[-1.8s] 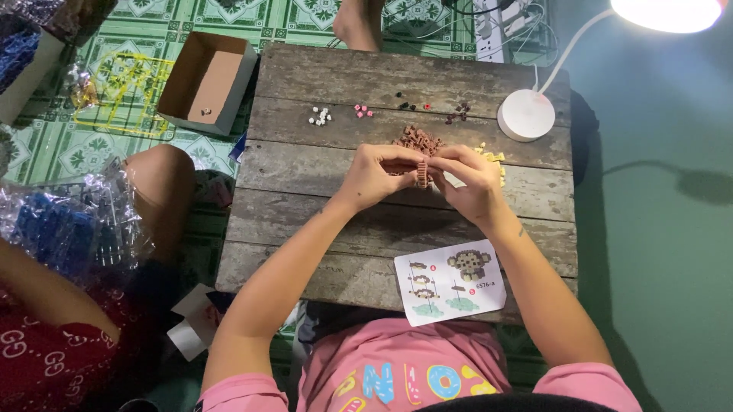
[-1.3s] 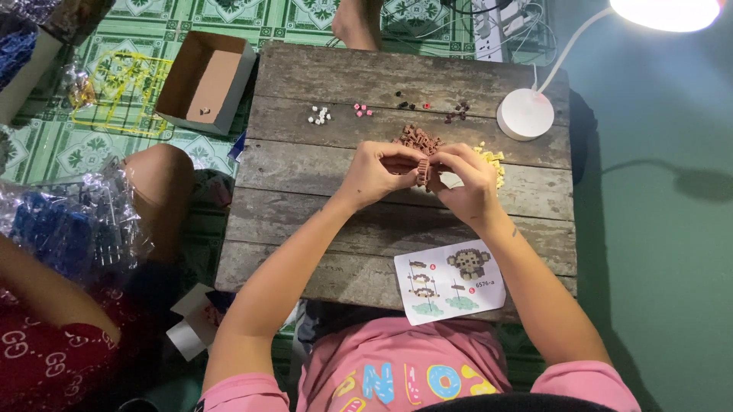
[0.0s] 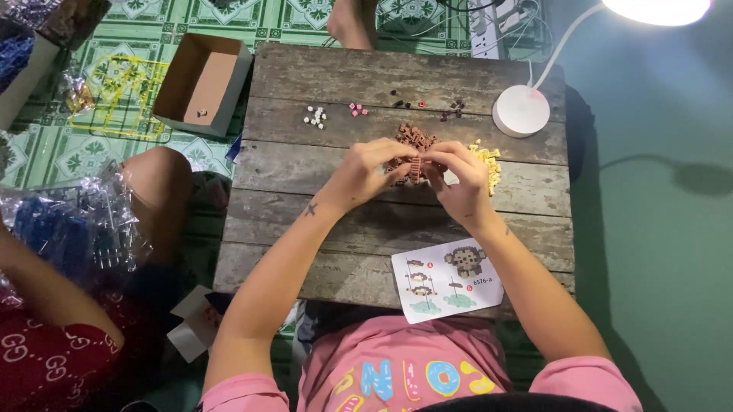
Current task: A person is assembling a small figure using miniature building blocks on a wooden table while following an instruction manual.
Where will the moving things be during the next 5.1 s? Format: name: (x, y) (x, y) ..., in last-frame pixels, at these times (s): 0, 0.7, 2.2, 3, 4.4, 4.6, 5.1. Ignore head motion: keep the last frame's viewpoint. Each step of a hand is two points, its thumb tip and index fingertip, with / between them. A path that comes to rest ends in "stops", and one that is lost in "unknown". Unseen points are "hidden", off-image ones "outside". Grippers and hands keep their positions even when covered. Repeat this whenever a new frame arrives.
brown block assembly: (415, 169) (421, 173) (419, 160) (417, 155) (420, 155) (413, 134) (429, 125)
left hand: (413, 164)/(420, 157) (417, 176)/(420, 167) (410, 177)/(418, 141) (403, 168)/(408, 152) (418, 167)/(412, 168) (413, 154)/(404, 158) (431, 146)/(433, 137)
right hand: (424, 160)/(419, 159) (427, 166)/(427, 166) (428, 159)/(427, 151) (432, 159)/(438, 153) (427, 160)/(430, 159) (428, 162)/(431, 159) (470, 166)/(468, 162)

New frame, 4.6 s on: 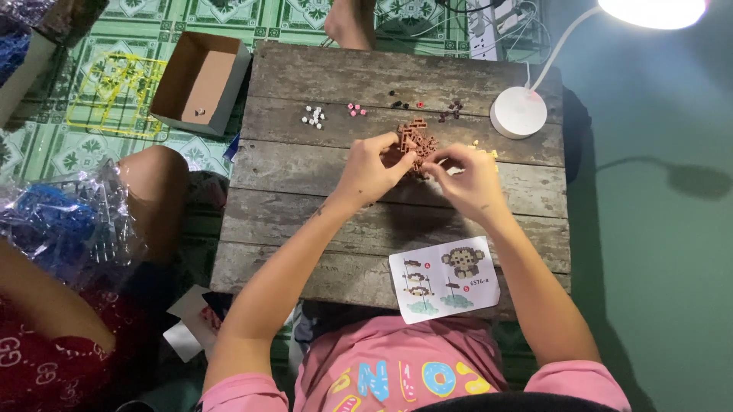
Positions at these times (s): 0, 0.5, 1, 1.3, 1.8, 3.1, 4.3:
brown block assembly: (411, 135) (427, 126) (415, 132) (421, 143) (400, 128) (410, 132) (409, 138)
left hand: (411, 154)/(402, 159) (429, 147)/(431, 138) (427, 152)/(428, 142) (430, 155)/(427, 146) (405, 132)/(399, 138) (414, 143)/(417, 140) (410, 145)/(411, 142)
right hand: (426, 163)/(429, 160) (468, 167)/(466, 163) (464, 165)/(469, 150) (437, 159)/(438, 153) (423, 162)/(422, 155) (421, 149)/(424, 142) (423, 149)/(419, 139)

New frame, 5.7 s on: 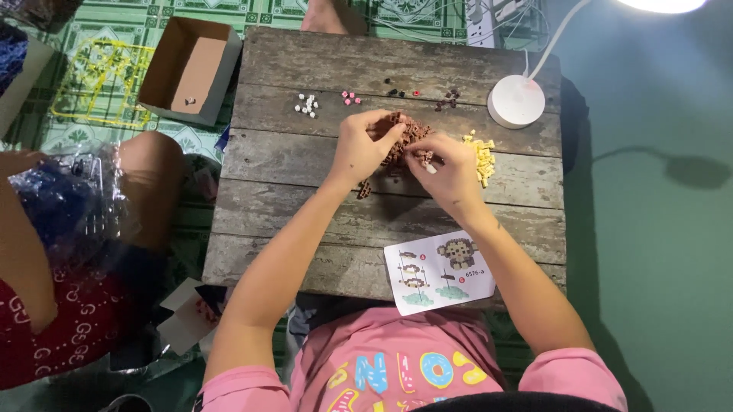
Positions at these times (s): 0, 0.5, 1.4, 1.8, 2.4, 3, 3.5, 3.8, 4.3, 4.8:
brown block assembly: (393, 124) (408, 128) (406, 128) (407, 123) (417, 134) (405, 125) (418, 136) (414, 139) hidden hidden
left hand: (401, 123)/(403, 118) (408, 130)/(411, 120) (408, 129)/(411, 119) (401, 125)/(414, 108) (412, 136)/(420, 129) (404, 128)/(412, 120) (415, 138)/(423, 129) (410, 140)/(417, 137) (402, 130)/(409, 127) (385, 124)/(399, 121)
right hand: (402, 155)/(403, 148) (421, 138)/(420, 132) (409, 144)/(409, 140) (410, 145)/(411, 138) (423, 133)/(423, 133) (411, 152)/(410, 145) (426, 135)/(423, 131) (418, 141)/(416, 137) (407, 157)/(405, 150) (393, 185)/(383, 178)

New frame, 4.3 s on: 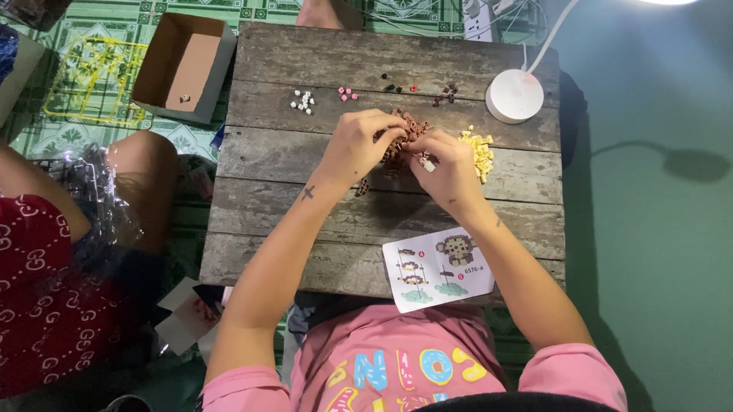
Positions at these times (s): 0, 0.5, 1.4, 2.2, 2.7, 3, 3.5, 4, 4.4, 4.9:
brown block assembly: (362, 187) (366, 182) (398, 151) (415, 131) (411, 125) (402, 116) (414, 124) (400, 114) (409, 119) (411, 126)
left hand: (400, 126)/(407, 123) (383, 120)/(397, 117) (387, 153)/(400, 145) (406, 140)/(408, 119) (401, 137)/(404, 111) (397, 127)/(396, 115) (406, 135)/(405, 120) (400, 126)/(396, 118) (408, 133)/(402, 116) (408, 142)/(408, 112)
right hand: (406, 153)/(404, 146) (391, 182)/(382, 175) (414, 162)/(401, 149) (420, 137)/(420, 135) (404, 146)/(406, 145) (412, 147)/(414, 135) (416, 139)/(417, 134) (418, 145)/(417, 127) (415, 140)/(414, 133) (428, 131)/(430, 112)

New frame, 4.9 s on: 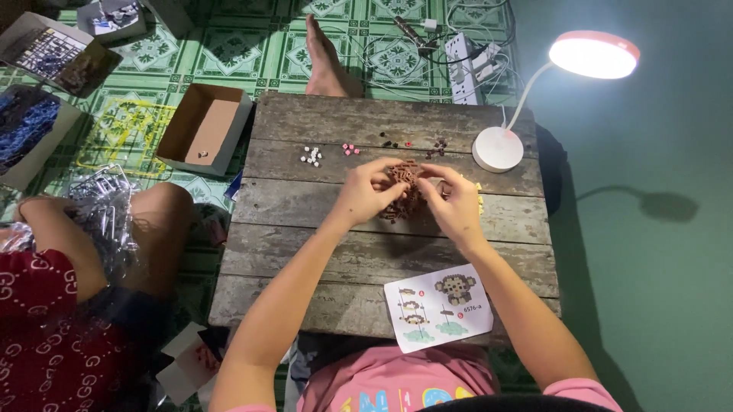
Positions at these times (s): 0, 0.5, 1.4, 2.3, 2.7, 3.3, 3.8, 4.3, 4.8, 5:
right hand: (422, 178)/(422, 162) (418, 184)/(416, 182) (413, 189)/(412, 179) (442, 220)/(437, 214) (434, 229)/(432, 223) (424, 201)/(425, 191) (409, 194)/(408, 188) (413, 185)/(411, 172) (413, 181)/(414, 165) (412, 182)/(411, 176)

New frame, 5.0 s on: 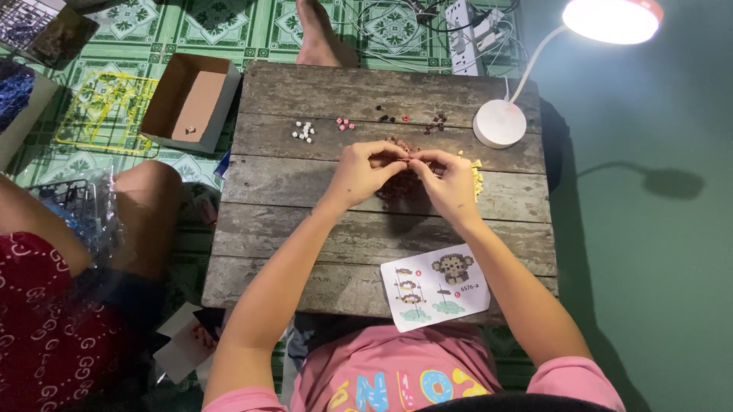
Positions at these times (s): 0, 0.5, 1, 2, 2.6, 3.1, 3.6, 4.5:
folded instruction sheet: (435, 287) (435, 287) (435, 287) (435, 287) (435, 287) (435, 287) (427, 264) (415, 256)
brown block assembly: (407, 158) (408, 158) (392, 150) (407, 161) (403, 159) hidden hidden hidden
left hand: (402, 165)/(407, 153) (402, 162)/(407, 152) (390, 150)/(397, 141) (404, 164)/(406, 154) (402, 158)/(396, 148) (414, 171)/(408, 172) (396, 305)/(402, 259) (419, 295)/(410, 257)
right hand: (412, 159)/(411, 152) (416, 156)/(414, 152) (397, 173)/(395, 167) (407, 165)/(406, 155) (410, 167)/(409, 161) (435, 152)/(436, 151) (469, 240)/(465, 220) (440, 256)/(447, 241)

